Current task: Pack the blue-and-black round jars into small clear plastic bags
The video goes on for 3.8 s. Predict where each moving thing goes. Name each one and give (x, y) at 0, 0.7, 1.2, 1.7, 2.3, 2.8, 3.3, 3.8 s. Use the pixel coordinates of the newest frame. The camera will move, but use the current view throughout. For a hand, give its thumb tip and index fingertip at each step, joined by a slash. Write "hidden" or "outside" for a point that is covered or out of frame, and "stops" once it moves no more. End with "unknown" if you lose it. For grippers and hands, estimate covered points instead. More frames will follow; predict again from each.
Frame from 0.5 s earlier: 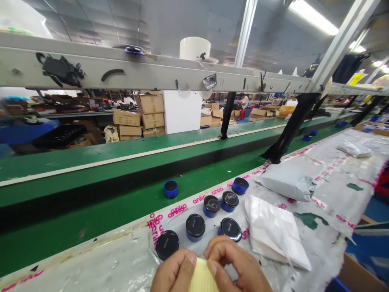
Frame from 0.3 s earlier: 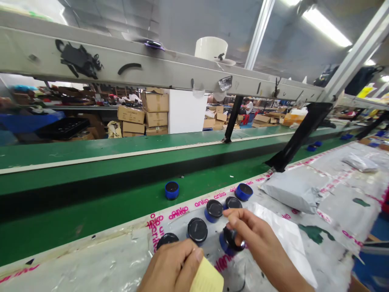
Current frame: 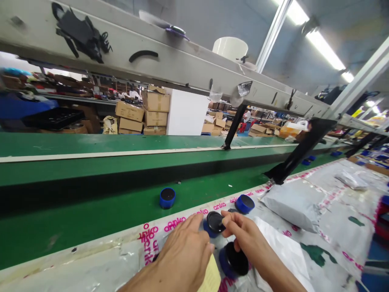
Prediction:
yellow sticker sheet: (211, 277) (215, 280) (218, 281) (217, 288) outside outside stops
left hand: (208, 245)/(210, 259) (215, 256)/(214, 250) (212, 251)/(210, 257) (212, 248)/(211, 258) (213, 247)/(210, 261) stops
right hand: (222, 216)/(225, 230) (214, 211)/(221, 224) (217, 214)/(219, 222) stops

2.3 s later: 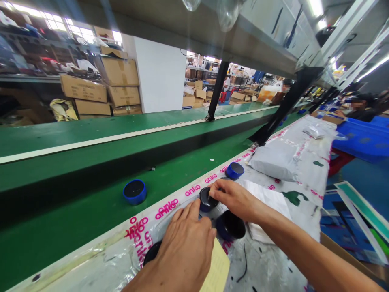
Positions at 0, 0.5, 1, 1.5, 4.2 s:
yellow sticker sheet: (218, 269) (217, 276) (217, 276) (217, 276) (251, 266)
left hand: (209, 227)/(207, 239) (211, 228)/(209, 242) (211, 229)/(208, 242) (212, 228)/(208, 242) (244, 219)/(233, 237)
right hand: (210, 191)/(214, 197) (210, 191)/(213, 199) (210, 191)/(212, 198) (211, 191)/(212, 197) (269, 219)/(257, 221)

